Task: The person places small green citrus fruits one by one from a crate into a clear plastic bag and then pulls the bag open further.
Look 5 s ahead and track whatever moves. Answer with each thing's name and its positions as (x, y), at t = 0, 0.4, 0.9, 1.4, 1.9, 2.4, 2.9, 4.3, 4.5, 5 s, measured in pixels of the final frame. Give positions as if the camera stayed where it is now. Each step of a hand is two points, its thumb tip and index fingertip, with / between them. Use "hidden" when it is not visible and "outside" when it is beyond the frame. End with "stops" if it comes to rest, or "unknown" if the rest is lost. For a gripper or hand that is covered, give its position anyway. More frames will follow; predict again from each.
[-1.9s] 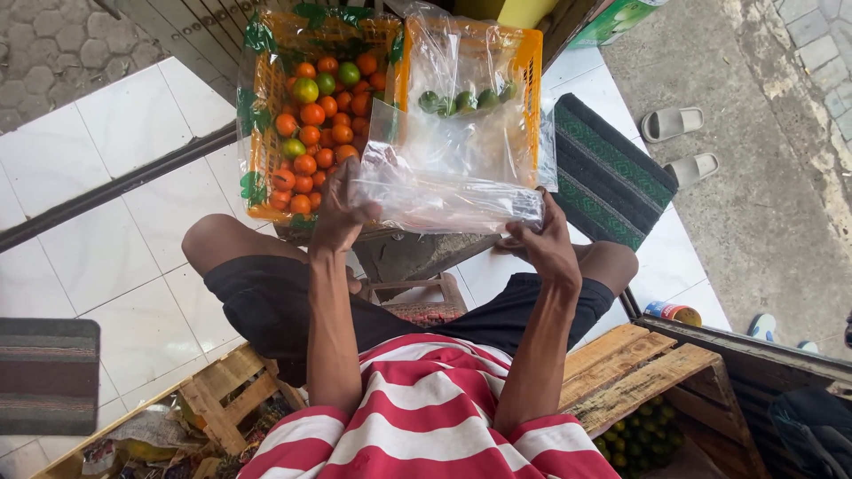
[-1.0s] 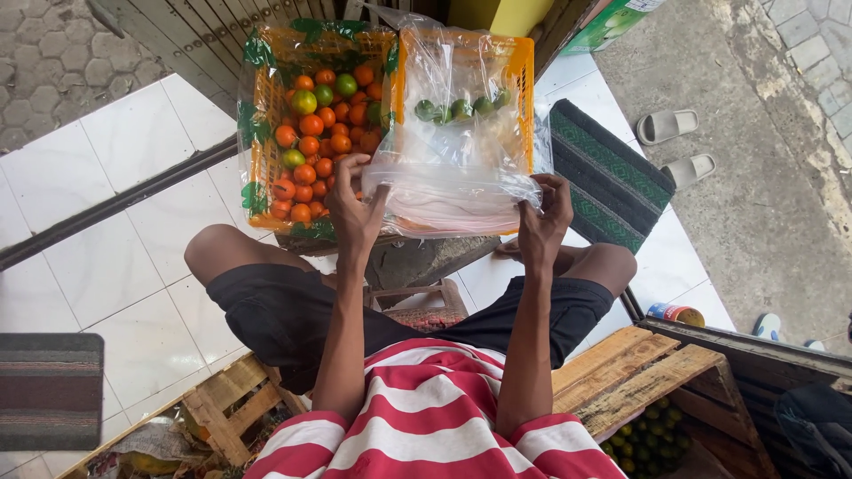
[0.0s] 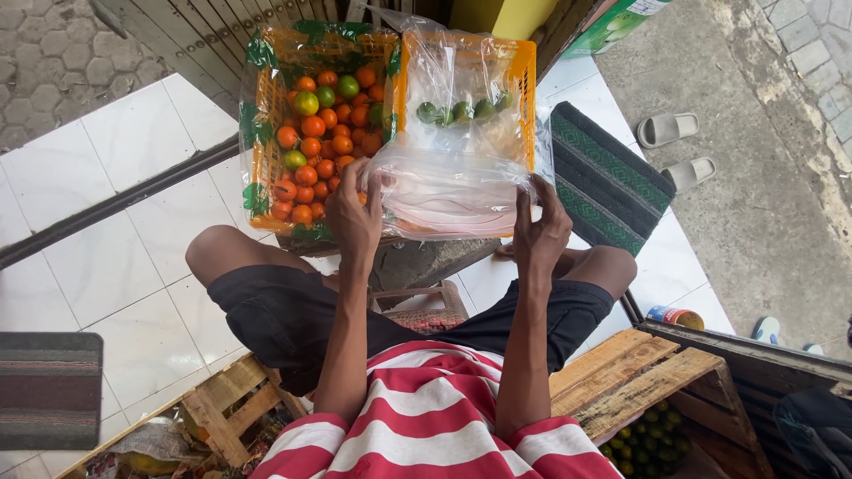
stack of clear zip bags: (450, 194) (454, 194) (456, 198) (456, 204) (458, 202) (469, 203) (467, 191) (464, 187) (453, 188) (453, 188)
left hand: (376, 174)/(368, 161) (381, 177)/(380, 164) (374, 180)/(380, 182) (384, 167)/(378, 190) (381, 164)/(392, 173) (396, 167)/(392, 186) (434, 149)/(415, 133) (435, 164)/(439, 152) (366, 142)/(374, 124) (343, 166)/(341, 156)
right hand: (523, 188)/(532, 176) (523, 192)/(531, 178) (525, 208)/(523, 197) (537, 196)/(522, 195) (543, 201)/(525, 196) (560, 196)/(515, 206) (524, 153)/(528, 196) (507, 189)/(511, 147) (505, 188)/(510, 149) (505, 187)/(502, 155)

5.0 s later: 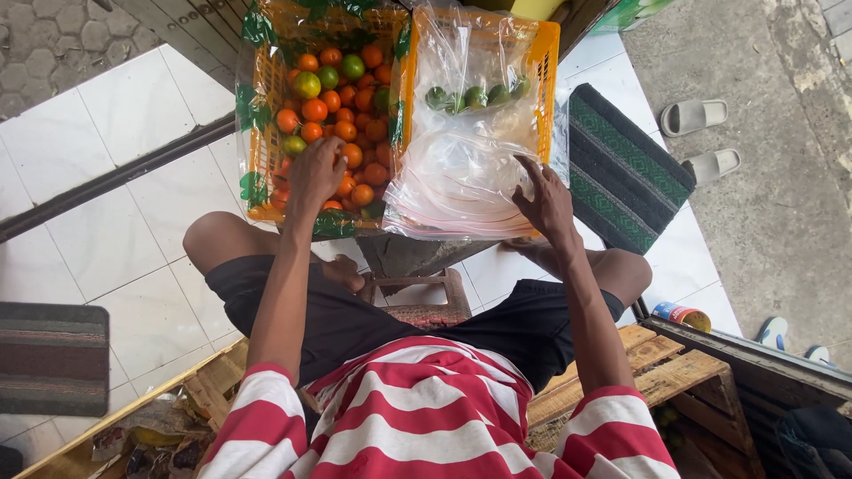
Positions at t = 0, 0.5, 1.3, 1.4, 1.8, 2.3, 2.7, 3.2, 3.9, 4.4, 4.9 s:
small yellow-green citrus: (294, 146) (294, 146) (294, 146) (294, 146) (294, 146) (294, 146) (294, 146) (298, 143) (297, 134) (331, 112) (464, 160)
orange citrus: (350, 156) (350, 156) (366, 146) (385, 139) (378, 134) (351, 155) stops
left hand: (345, 159)/(344, 147) (378, 184)/(367, 166) (377, 155)/(357, 147) (393, 147)/(374, 143) (391, 141)/(369, 139) (378, 181)/(363, 163) (380, 182)/(361, 162) (303, 150)/(284, 145) (302, 146)/(287, 145) (331, 112)/(329, 105) (464, 170)/(461, 149)

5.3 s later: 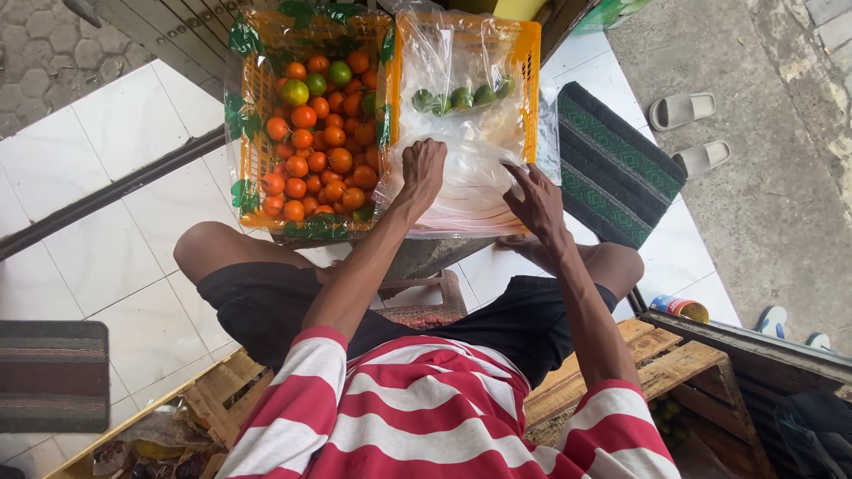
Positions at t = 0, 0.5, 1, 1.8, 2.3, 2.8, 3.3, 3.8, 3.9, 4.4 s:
yellow-green citrus: (296, 92) (296, 92) (297, 90) (386, 112) (474, 160) (461, 158) (447, 156) stops
left hand: (432, 157)/(436, 163) (431, 159)/(438, 153) (310, 101)/(289, 71) (379, 117)/(384, 108) (479, 170)/(466, 154) (453, 160)/(455, 159) (455, 172)/(460, 167) (370, 118)/(366, 89) (368, 117)/(367, 91) (371, 104)/(358, 84)

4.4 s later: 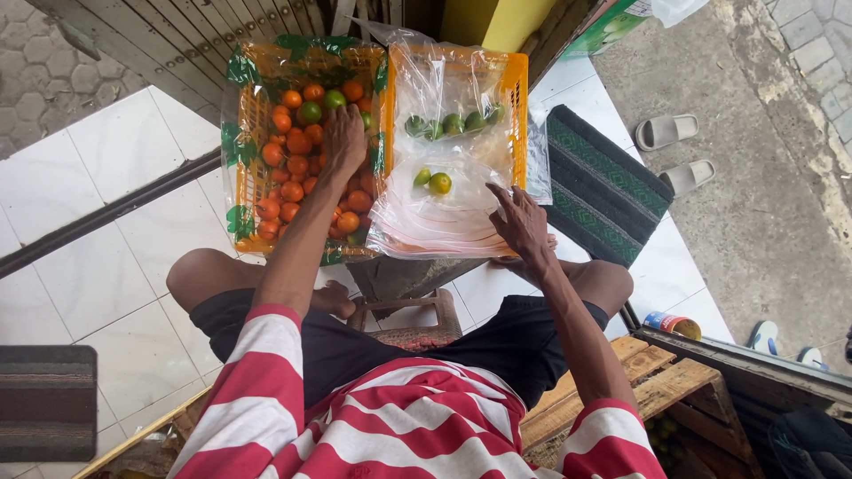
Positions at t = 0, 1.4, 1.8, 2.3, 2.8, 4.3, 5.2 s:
dark green citrus: (363, 122) (465, 188) (454, 188) stops
small green citrus: (310, 112) (310, 112) (310, 112) (310, 112) (302, 104) (481, 182) (466, 177)
left hand: (366, 132)/(353, 114) (465, 201)/(462, 179) (430, 159)/(423, 161) (321, 124)/(315, 100) (311, 109)/(296, 90) (496, 189)/(477, 184) (420, 185)/(422, 164)
right hand: (494, 212)/(488, 185) (494, 213)/(489, 186) (493, 213)/(488, 187) (491, 211)/(487, 184) (491, 213)/(487, 185) (490, 195)/(491, 161) (493, 175)/(505, 166)

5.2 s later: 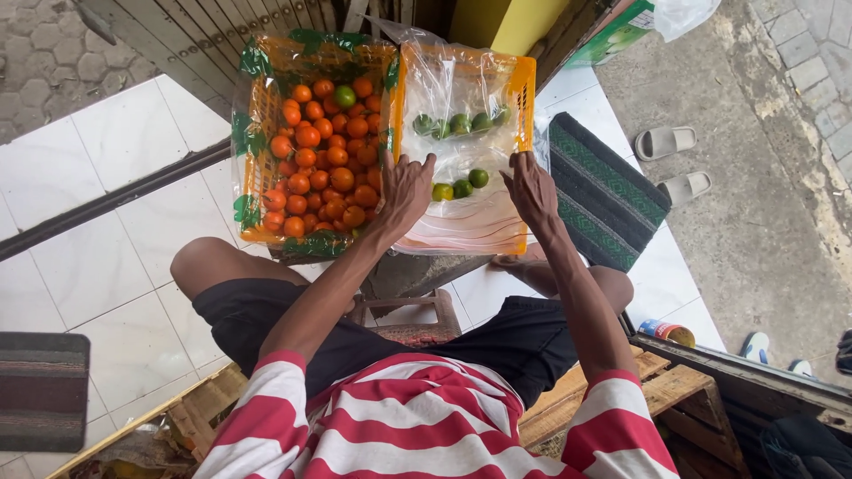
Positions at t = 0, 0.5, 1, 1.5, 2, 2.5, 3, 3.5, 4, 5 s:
single clear plastic bag: (461, 188) (439, 180) (439, 180) (439, 180) (439, 180) (464, 169) (451, 184) stops
bright green citrus: (345, 97) (345, 97) (312, 105) (330, 85) (435, 157) (496, 155) (464, 171) stops
small orange citrus: hidden hidden hidden hidden hidden (346, 205) (346, 205) (346, 205) (338, 221) (341, 206)
left hand: (428, 180)/(431, 160) (367, 133)/(367, 127) (319, 112)/(301, 93) (334, 94)/(319, 70) (435, 166)/(427, 151) (499, 170)/(494, 144) (458, 183)/(462, 160) (462, 187)/(464, 168) (343, 210)/(330, 214) (346, 216)/(337, 200)
right hand: (500, 172)/(512, 164) (502, 181)/(507, 175) (475, 175)/(473, 166) (498, 178)/(496, 170) (514, 178)/(510, 170) (516, 163)/(510, 156) (499, 182)/(493, 175) (498, 181)/(494, 172) (499, 184)/(491, 176) (499, 188)/(491, 179)

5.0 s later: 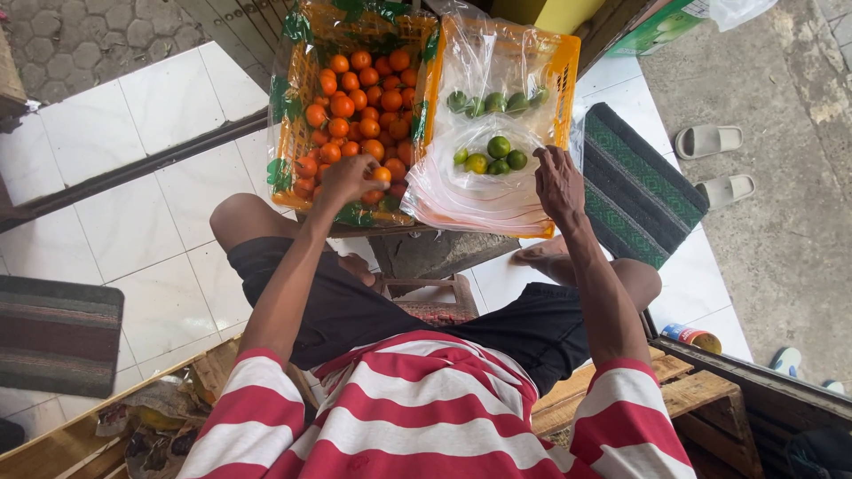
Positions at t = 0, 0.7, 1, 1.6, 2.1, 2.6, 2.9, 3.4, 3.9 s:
dark green citrus: hidden hidden hidden hidden (402, 144) (517, 152) (527, 152) stops
small orange citrus: (381, 176) (356, 138) stops
left hand: (384, 186)/(376, 171) (348, 149)/(353, 134) (385, 184)/(385, 168) (391, 196)/(391, 195) (408, 152)/(400, 135) (524, 162)/(521, 139) (532, 161)/(530, 143) (541, 157)/(528, 141) (483, 153)/(495, 133)
right hand: (541, 167)/(534, 158) (542, 167)/(534, 157) (541, 166)/(534, 155) (542, 166)/(533, 156) (541, 161)/(539, 138) (533, 148)/(532, 113) (538, 150)/(535, 119) (540, 149)/(541, 121) (549, 153)/(535, 149)

